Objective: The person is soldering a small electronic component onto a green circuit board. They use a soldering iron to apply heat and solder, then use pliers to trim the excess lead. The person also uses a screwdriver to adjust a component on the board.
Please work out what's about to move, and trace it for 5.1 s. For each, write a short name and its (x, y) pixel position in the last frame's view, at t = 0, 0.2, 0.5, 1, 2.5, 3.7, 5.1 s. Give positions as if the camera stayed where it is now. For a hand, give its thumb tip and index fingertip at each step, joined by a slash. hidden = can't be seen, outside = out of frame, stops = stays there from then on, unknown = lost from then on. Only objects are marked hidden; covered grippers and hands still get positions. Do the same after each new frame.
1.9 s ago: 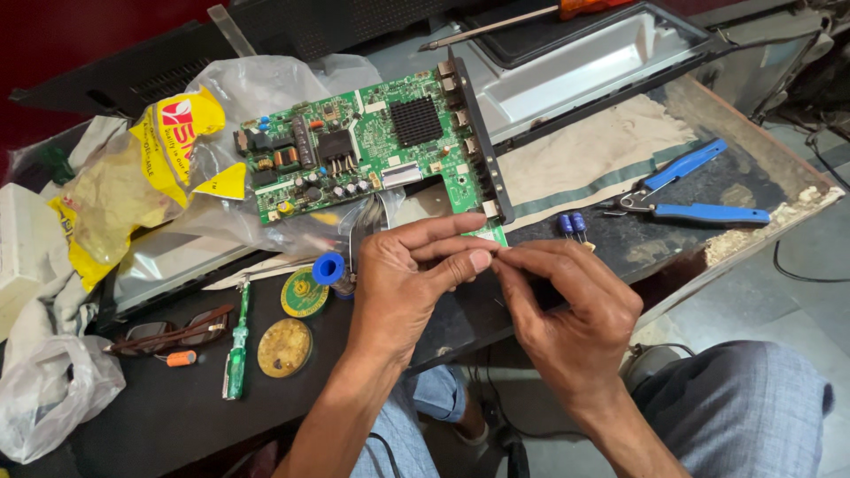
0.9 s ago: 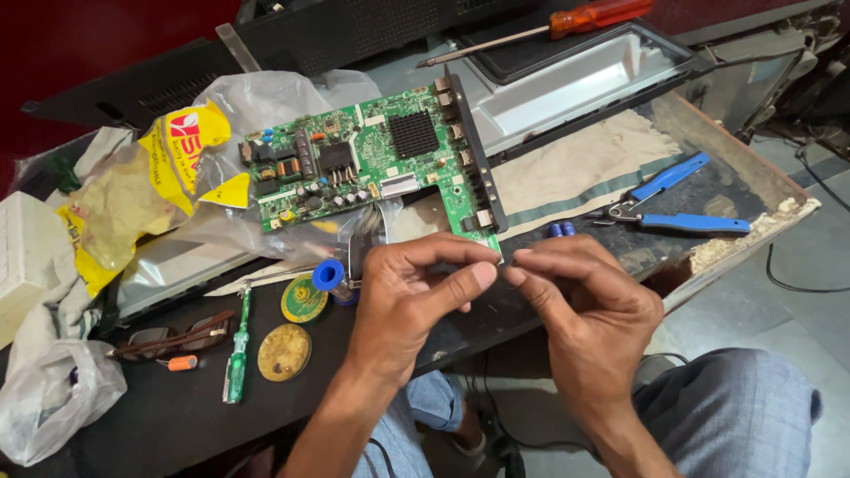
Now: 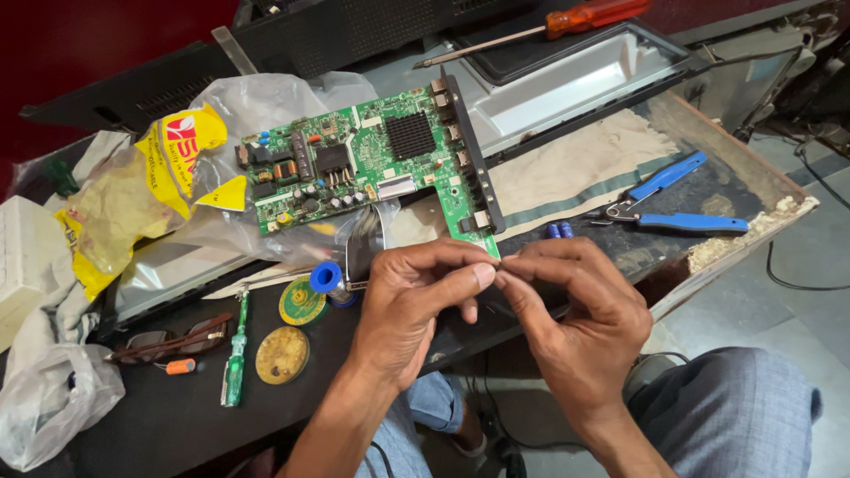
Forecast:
tiny electronic component: (498, 267) (497, 268) (495, 268) (492, 268) (503, 259) (241, 353) (220, 355)
left hand: (481, 274)/(490, 261) (478, 276)/(488, 264) (478, 277)/(489, 262) (481, 273)/(484, 265) (496, 261)/(493, 245) (234, 360)/(229, 349) (206, 365)/(210, 354)
right hand: (503, 274)/(513, 258) (502, 274)/(511, 259) (501, 275)/(511, 260) (505, 280)/(506, 262) (555, 251)/(560, 237) (371, 367)/(356, 355) (362, 365)/(351, 360)

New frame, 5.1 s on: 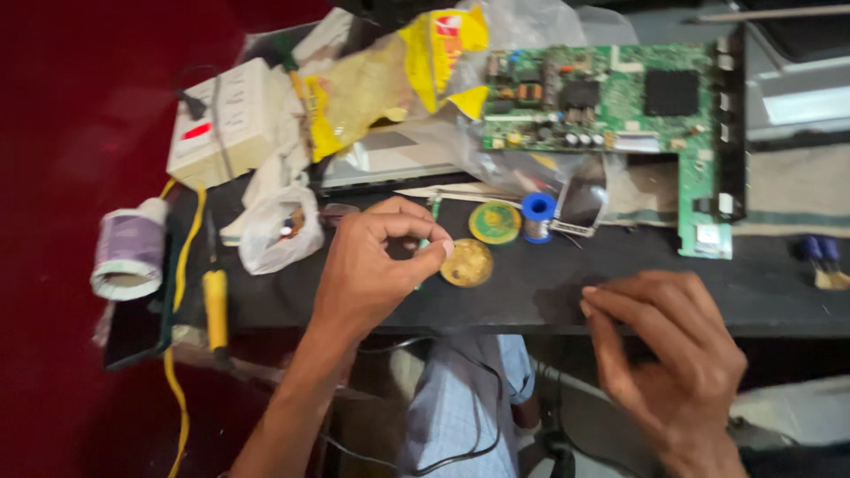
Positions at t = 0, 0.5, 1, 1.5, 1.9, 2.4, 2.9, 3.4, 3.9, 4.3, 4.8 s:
tiny electronic component: (453, 246) hidden hidden hidden (519, 338) (623, 328) (623, 315) (625, 300) (622, 293) (620, 290) (617, 285)
yellow soldering iron: (215, 297) (215, 297) (195, 286) (286, 356) (664, 331) (683, 297) (674, 283) (679, 270) (674, 263) (674, 259) (670, 256)
left hand: (442, 250)/(442, 242) (132, 331)/(142, 314) (84, 377)/(108, 358) (74, 404)/(111, 373) (494, 339)/(509, 333) (595, 321)/(608, 324) (601, 307)/(613, 312) (611, 303)/(621, 291) (608, 298)/(610, 283) (606, 296)/(609, 280) (604, 290)/(607, 272)
right hand: (590, 302)/(593, 293) (245, 390)/(190, 341) (182, 369)/(146, 337) (251, 447)/(239, 419) (649, 402)/(597, 343) (636, 365)/(743, 387) (625, 332)/(731, 356) (625, 310)/(721, 334) (624, 304)/(711, 326) (626, 298)/(705, 321) (625, 298)/(704, 318)

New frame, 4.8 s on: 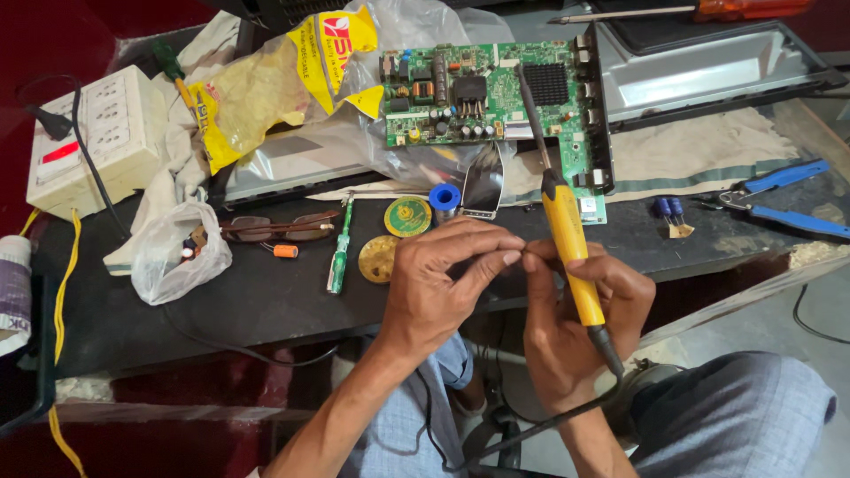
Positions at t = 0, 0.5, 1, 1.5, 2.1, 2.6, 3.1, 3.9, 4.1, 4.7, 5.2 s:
yellow soldering iron: (564, 222) (559, 228) (558, 238) (561, 229) (563, 231) (653, 253) (808, 285) (779, 309) (767, 308) (762, 304) (761, 301)
blue solder wire spool: (445, 202) (445, 202) (445, 202) (445, 202) (445, 202) (445, 202) (445, 202) (448, 198) (443, 199) (440, 218) (460, 239)
left hand: (514, 256)/(515, 241) (507, 261)/(512, 245) (505, 255)/(514, 251) (501, 250)/(510, 249) (510, 261)/(513, 249) (519, 261)/(520, 252) (511, 259)/(516, 250) (457, 214)/(449, 166) (453, 208)/(444, 168) (452, 220)/(435, 191) (482, 247)/(472, 208)
right hand: (531, 260)/(589, 265) (522, 260)/(573, 279) (518, 262)/(568, 290) (518, 262)/(583, 271) (524, 264)/(585, 275) (610, 267)/(667, 288) (744, 302)/(773, 310) (802, 346)/(768, 335) (816, 355)/(764, 336) (834, 351)/(765, 328) (808, 338)/(750, 346)

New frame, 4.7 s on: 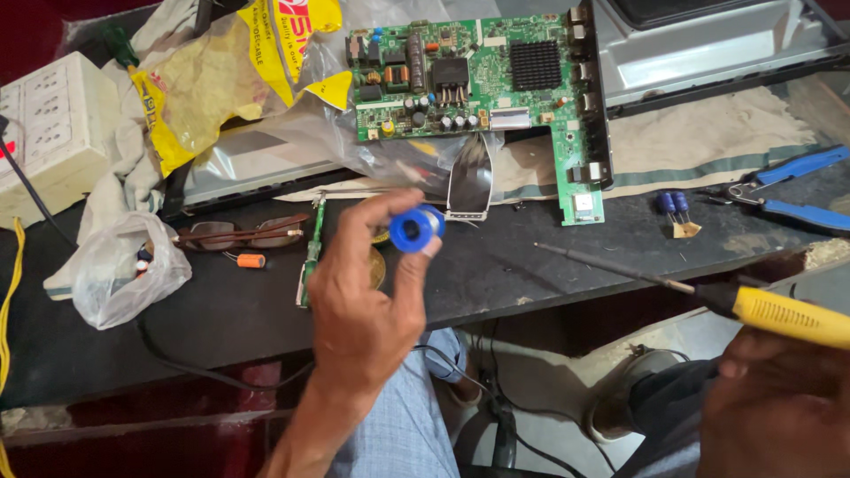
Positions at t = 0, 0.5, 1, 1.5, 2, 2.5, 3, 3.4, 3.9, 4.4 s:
yellow soldering iron: (777, 312) (777, 310) (805, 312) (812, 315) (803, 311) (795, 303) (758, 318) (747, 314) (748, 312) (755, 314)
blue solder wire spool: (416, 230) (440, 254) hidden hidden hidden (443, 261) stops
green tester screwdriver: (312, 255) (312, 255) (312, 255) (312, 255) (312, 255) (312, 255) (294, 262) (274, 293) (306, 290) (313, 284)
left hand: (426, 239)/(405, 205) (463, 268)/(449, 224) (492, 280)/(516, 275) (497, 281)/(520, 275) (502, 275)/(520, 257) (346, 279)/(331, 239) (275, 295)/(261, 267) (229, 336)/(213, 319) (266, 324)/(262, 299) (279, 316)/(270, 289)
right hand: outside/(781, 340) (831, 353)/(763, 359) (834, 370)/(783, 373) outside/(788, 368) (832, 352)/(786, 362) (794, 360)/(753, 351) (780, 356)/(744, 341) (762, 373)/(735, 348) (784, 375)/(740, 345) (792, 374)/(754, 344)

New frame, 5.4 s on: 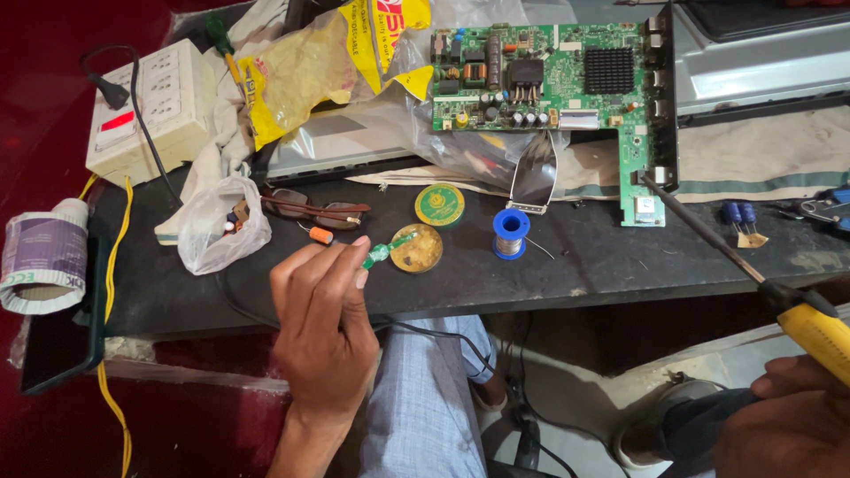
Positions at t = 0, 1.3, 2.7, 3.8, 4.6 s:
tiny electronic component: (572, 250) (572, 250) hidden (602, 236) (605, 236)
yellow soldering iron: (813, 335) (827, 326) (809, 304) stops
green tester screwdriver: (379, 254) (501, 292) (688, 305) (693, 299) (692, 297)
left hand: (363, 266)/(363, 243) (469, 308)/(466, 301) (556, 253)/(570, 195) (584, 232)/(576, 189) (591, 236)/(575, 194)
right hand: (846, 399)/(822, 369) (848, 429)/(845, 378) (719, 337)/(804, 343) (706, 319)/(796, 355) (704, 307)/(792, 339)

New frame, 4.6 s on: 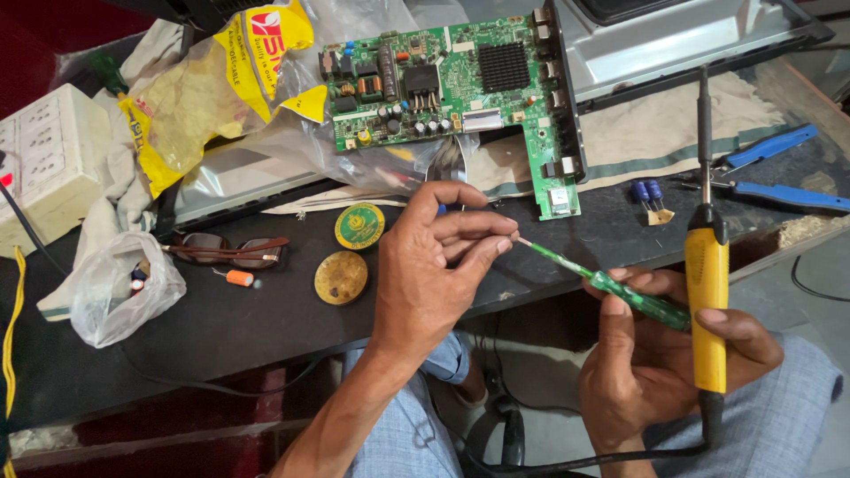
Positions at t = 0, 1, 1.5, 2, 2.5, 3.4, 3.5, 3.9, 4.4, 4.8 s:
yellow soldering iron: (707, 274) (709, 272) (710, 273) (707, 274) (699, 276) (690, 275) (691, 275) (686, 277) (689, 277) (694, 276)
green tester screwdriver: (607, 283) (608, 283) (607, 284) (605, 284) (600, 286) stops
right hand: (620, 291)/(695, 313) (621, 290)/(703, 317) (623, 290)/(701, 320) (637, 300)/(705, 280) (637, 334)/(690, 316) (618, 316)/(681, 298) (613, 308)/(683, 309) (607, 314)/(674, 319) (610, 305)/(685, 316) (611, 308)/(680, 321)

